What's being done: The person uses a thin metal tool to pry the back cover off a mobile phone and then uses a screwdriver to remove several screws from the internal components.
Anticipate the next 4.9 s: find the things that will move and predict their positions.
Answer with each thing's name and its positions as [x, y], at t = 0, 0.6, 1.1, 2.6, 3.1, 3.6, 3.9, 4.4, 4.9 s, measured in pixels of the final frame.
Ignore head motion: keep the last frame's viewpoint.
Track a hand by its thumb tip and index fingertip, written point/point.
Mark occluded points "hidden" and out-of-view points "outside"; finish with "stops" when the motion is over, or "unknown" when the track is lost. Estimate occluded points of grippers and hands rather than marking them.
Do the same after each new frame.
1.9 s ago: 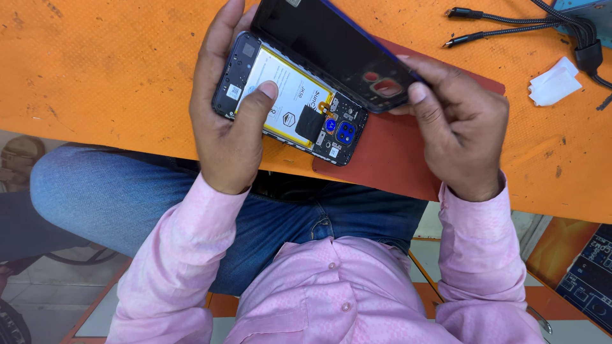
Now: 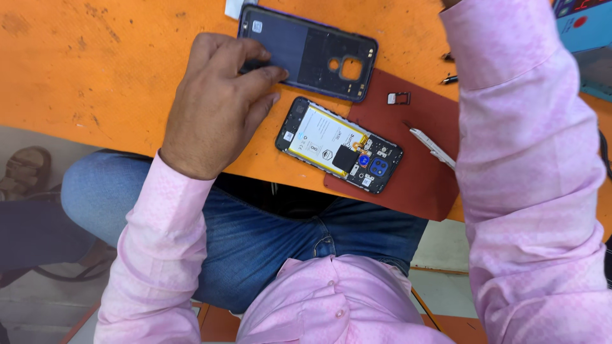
opened phone with exposed battery: [338, 145] [337, 149] [341, 159] [297, 134] stops
dark blue phone back cover: [307, 53] [319, 73] [319, 73] [319, 73] [319, 73] [319, 73] [319, 73] [315, 71] [329, 84]
dark grey precision screwdriver: hidden hidden [466, 129] [312, 113] hidden hidden hidden hidden hidden
left hand: [269, 97]/[277, 76] [292, 111]/[302, 93] [310, 181]/[349, 123] [309, 140]/[311, 87] [322, 139]/[341, 95] [348, 138]/[346, 98] [333, 134]/[340, 93] [325, 127]/[329, 95] [324, 125]/[336, 89]

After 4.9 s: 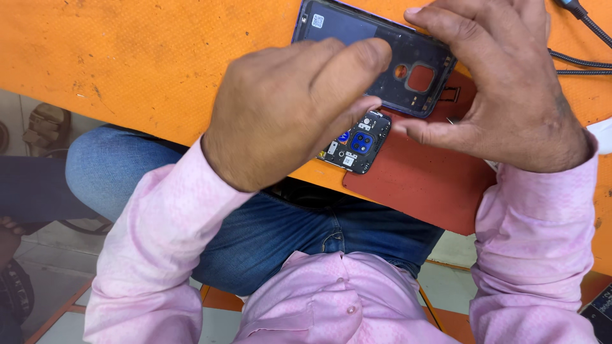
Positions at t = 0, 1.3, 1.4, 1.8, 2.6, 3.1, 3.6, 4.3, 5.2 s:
dark grey precision screwdriver: hidden [343, 70] [346, 66] [366, 100] hidden hidden hidden [367, 97] [379, 114]
left hand: [359, 110]/[383, 67] [376, 90]/[353, 31] [384, 86]/[358, 30] [391, 121]/[386, 63] [396, 130]/[404, 98] [397, 138]/[405, 113] [396, 122]/[426, 87] [392, 114]/[390, 59] [406, 132]/[405, 86]
right hand: [406, 114]/[423, 28] [382, 99]/[391, 78] [385, 90]/[400, 78] [401, 87]/[403, 68] [419, 77]/[426, 54] [411, 90]/[416, 64] [407, 93]/[412, 65] [399, 103]/[398, 81] [394, 90]/[397, 73]

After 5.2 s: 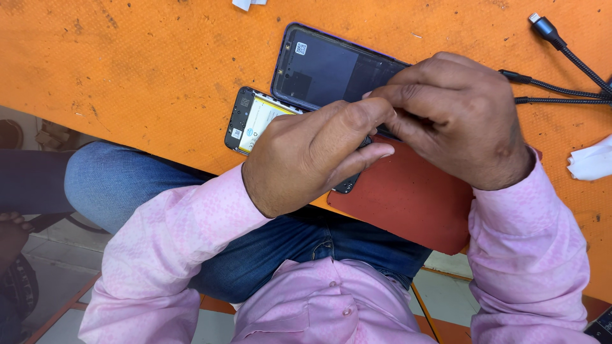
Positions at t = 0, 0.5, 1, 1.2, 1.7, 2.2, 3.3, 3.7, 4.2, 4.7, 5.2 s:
dark grey precision screwdriver: [361, 140] hidden hidden hidden hidden hidden [345, 111] [364, 142] hidden hidden hidden
left hand: [387, 156]/[384, 115] [386, 154]/[407, 129] [385, 153]/[406, 131] [381, 153]/[398, 124] [385, 164]/[409, 138] [378, 154]/[397, 128] [384, 123]/[355, 91] [387, 158]/[370, 116] [373, 195]/[402, 177] [379, 169]/[403, 146] [383, 164]/[402, 142]
right hand: [380, 114]/[381, 99] [394, 97]/[399, 79] [396, 96]/[398, 81] [395, 98]/[396, 82] [394, 108]/[393, 87] [391, 110]/[389, 86] [384, 121]/[382, 106] [379, 109]/[375, 90] [388, 105]/[382, 91] [397, 96]/[393, 82] [395, 98]/[392, 86]

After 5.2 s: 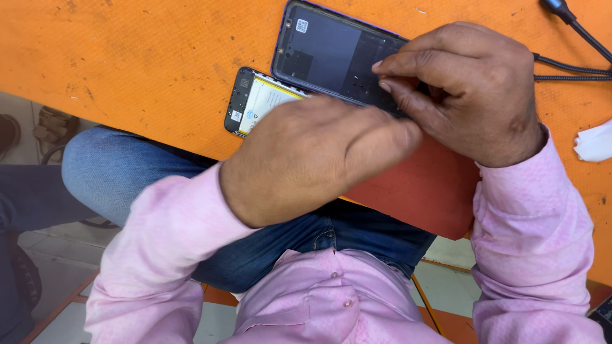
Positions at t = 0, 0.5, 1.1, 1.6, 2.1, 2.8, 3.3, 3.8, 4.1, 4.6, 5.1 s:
dark grey precision screwdriver: hidden hidden [353, 129] hidden hidden [353, 146] hidden hidden hidden hidden hidden
left hand: [381, 152]/[400, 128] [378, 150]/[392, 116] [377, 141]/[362, 114] [375, 150]/[382, 117] [382, 153]/[401, 121] [372, 164]/[367, 122] [366, 174]/[373, 130] [356, 197]/[378, 175] [350, 195]/[380, 175] [360, 191]/[376, 164] [351, 181]/[370, 154]
right hand: [392, 83]/[389, 70] [392, 84]/[385, 71] [385, 93]/[381, 78] [380, 96]/[378, 81] [383, 93]/[378, 77] [380, 105]/[372, 88] [378, 100]/[370, 85] [377, 97]/[371, 84] stops

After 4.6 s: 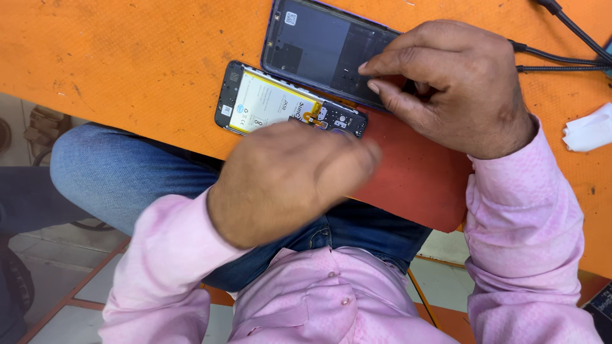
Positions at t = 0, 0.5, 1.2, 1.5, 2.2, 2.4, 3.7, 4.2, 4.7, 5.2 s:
dark grey precision screwdriver: hidden hidden [314, 126] [303, 102] hidden hidden hidden hidden hidden hidden
left hand: [356, 186]/[373, 160] [348, 177]/[367, 150] [351, 141]/[327, 103] [351, 109]/[310, 70] [343, 152]/[345, 121] [334, 160]/[345, 140] [332, 154]/[343, 131] [328, 166]/[341, 138] [327, 159]/[344, 131] [340, 151]/[334, 121]
right hand: [378, 85]/[372, 72] [375, 88]/[370, 75] [368, 102]/[358, 85] [356, 108]/[356, 92] [372, 80]/[369, 69] [372, 79]/[367, 68] [384, 72]/[375, 63] [381, 75]/[373, 66] stops

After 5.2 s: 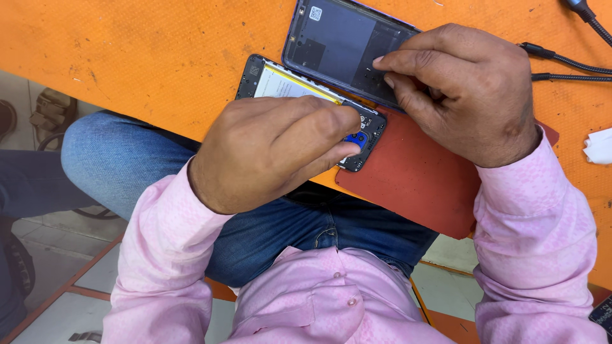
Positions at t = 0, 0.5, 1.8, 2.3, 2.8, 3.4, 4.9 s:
left hand: [356, 150]/[354, 119] [355, 121]/[333, 90] [330, 150]/[332, 122] [326, 148]/[340, 128] [329, 146]/[345, 127] [329, 144]/[343, 109] [335, 155]/[320, 121]
right hand: [398, 72]/[389, 65] [364, 110]/[366, 94] [401, 68]/[391, 56] [401, 64]/[393, 55] [403, 65]/[393, 55] [401, 64]/[391, 54] [394, 68]/[393, 60]

